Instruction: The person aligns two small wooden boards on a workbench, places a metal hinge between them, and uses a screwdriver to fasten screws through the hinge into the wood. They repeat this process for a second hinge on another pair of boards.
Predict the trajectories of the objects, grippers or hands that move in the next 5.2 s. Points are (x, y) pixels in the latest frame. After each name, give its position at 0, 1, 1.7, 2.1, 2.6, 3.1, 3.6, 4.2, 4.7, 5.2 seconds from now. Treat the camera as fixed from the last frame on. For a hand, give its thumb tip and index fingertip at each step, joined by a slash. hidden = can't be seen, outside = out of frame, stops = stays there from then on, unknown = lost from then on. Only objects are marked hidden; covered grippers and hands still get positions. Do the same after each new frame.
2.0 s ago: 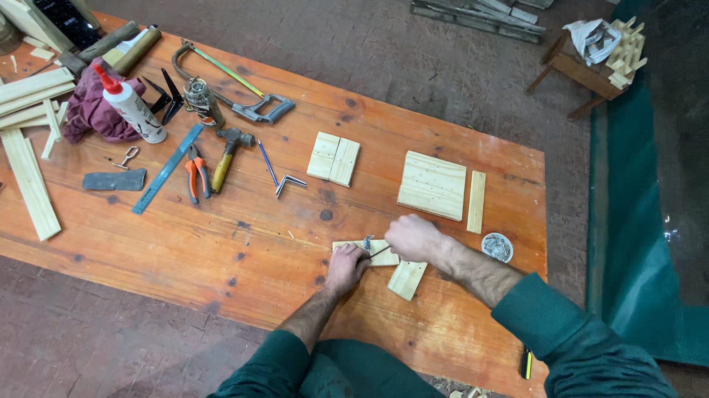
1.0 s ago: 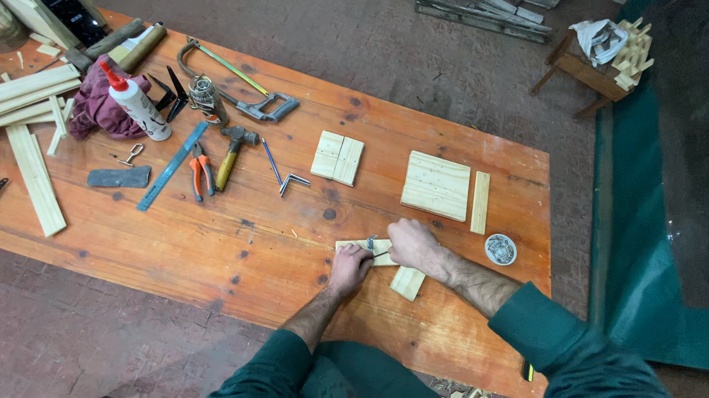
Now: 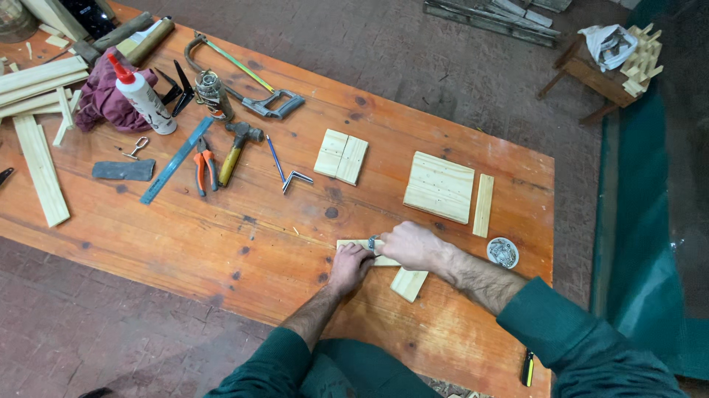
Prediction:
screwdriver with black and green handle: (379, 255) (384, 249) (379, 252) (381, 251) (388, 249) (381, 252) (378, 254) (381, 254) (412, 252) (445, 271)
right hand: (400, 252)/(392, 255) (394, 242)/(396, 238) (396, 249)/(388, 243) (394, 250)/(392, 244) (395, 243)/(404, 237) (388, 245)/(389, 241) (390, 251)/(387, 247) (388, 248)/(393, 241) (419, 252)/(430, 248) (451, 274)/(458, 273)

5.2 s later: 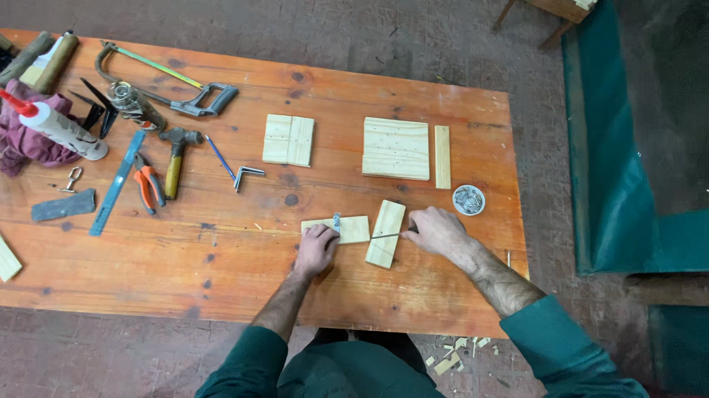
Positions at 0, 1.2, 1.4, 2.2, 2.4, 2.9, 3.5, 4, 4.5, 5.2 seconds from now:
screwdriver with black and green handle: (401, 233) (470, 237) (474, 237) (460, 233) (458, 231) (457, 234) (480, 250) (509, 259) (523, 258) (525, 253)
small rectangular wooden board: (336, 230) (369, 191) (370, 193) (351, 190) stops
small rectangular wooden board: (385, 233) (385, 233) (385, 233) (385, 233) (385, 233) (393, 229) (407, 246) stops
metal L-shaped bracket: (337, 222) (370, 182) (371, 182) (352, 182) stops
left hand: (339, 239)/(339, 236) (370, 198)/(370, 194) (372, 198)/(371, 194) (353, 197)/(351, 193) (357, 194)/(353, 186) (390, 253)/(380, 218) (398, 261)/(408, 226) (450, 207)/(451, 202) (458, 203)/(459, 199) (457, 204)/(454, 197)
right hand: (406, 235)/(414, 232) (479, 238)/(482, 238) (486, 240)/(487, 239) (470, 236)/(472, 234) (467, 234)/(468, 232) (467, 238)/(468, 236) (491, 254)/(491, 252) (520, 263)/(519, 261) (537, 265)/(534, 262) (537, 259)/(535, 257)

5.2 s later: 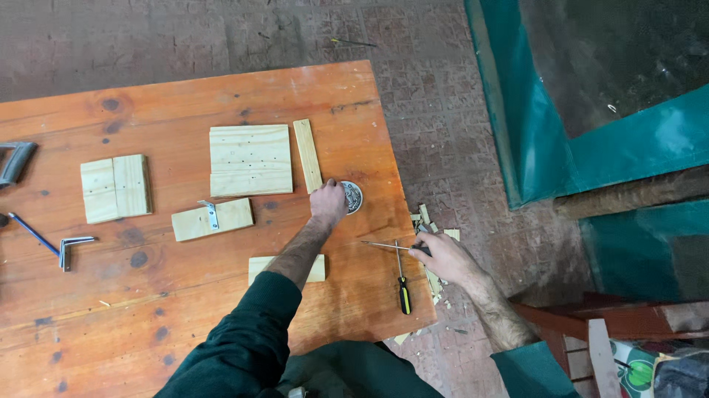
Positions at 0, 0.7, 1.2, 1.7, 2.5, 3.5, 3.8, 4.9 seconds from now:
screwdriver with black and green handle: (403, 248) (322, 236) (203, 247) (128, 263) (139, 231) (276, 245) (271, 246) (284, 244)
metal L-shaped bracket: (67, 244) (67, 244) (67, 244) (67, 244) (131, 253) (282, 269) stops
left hand: (345, 199)/(340, 192) (264, 222)/(265, 215) (141, 263)/(133, 252) (90, 268)/(71, 264) (130, 264)/(135, 260) (281, 286)/(273, 260) (288, 286)/(280, 254) (281, 275)/(270, 248)
right hand: (414, 253)/(415, 248) (345, 244)/(343, 237) (221, 261)/(217, 249) (140, 279)/(140, 265) (139, 257)/(143, 240) (287, 260)/(287, 255) (283, 261)/(280, 255) (294, 260)/(292, 245)

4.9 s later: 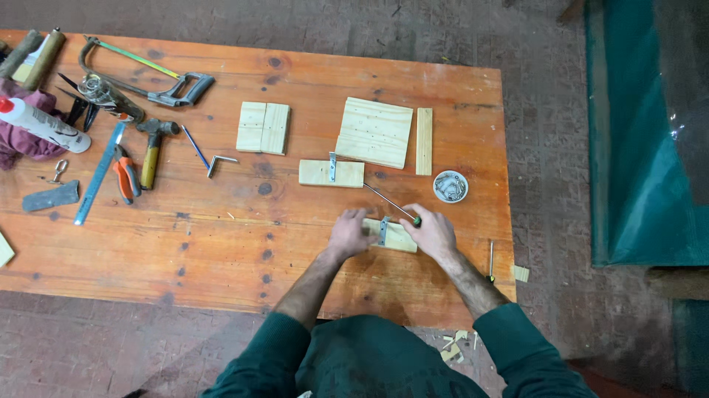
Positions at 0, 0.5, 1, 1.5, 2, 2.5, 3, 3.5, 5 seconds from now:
screwdriver with black and green handle: (397, 207) (411, 210) (427, 215) (424, 218) (420, 223) (420, 232) (409, 225) (403, 226) (381, 229)
left hand: (377, 239)/(374, 212) (367, 227)/(374, 222) (381, 230)/(381, 225) (385, 232)/(386, 228) stops
right hand: (403, 223)/(403, 210) (415, 225)/(416, 215) (429, 232)/(428, 225) (429, 236)/(427, 228) (430, 240)/(427, 234) (444, 244)/(441, 234) (431, 230)/(428, 220) (426, 229)/(419, 219) (399, 224)/(391, 219)

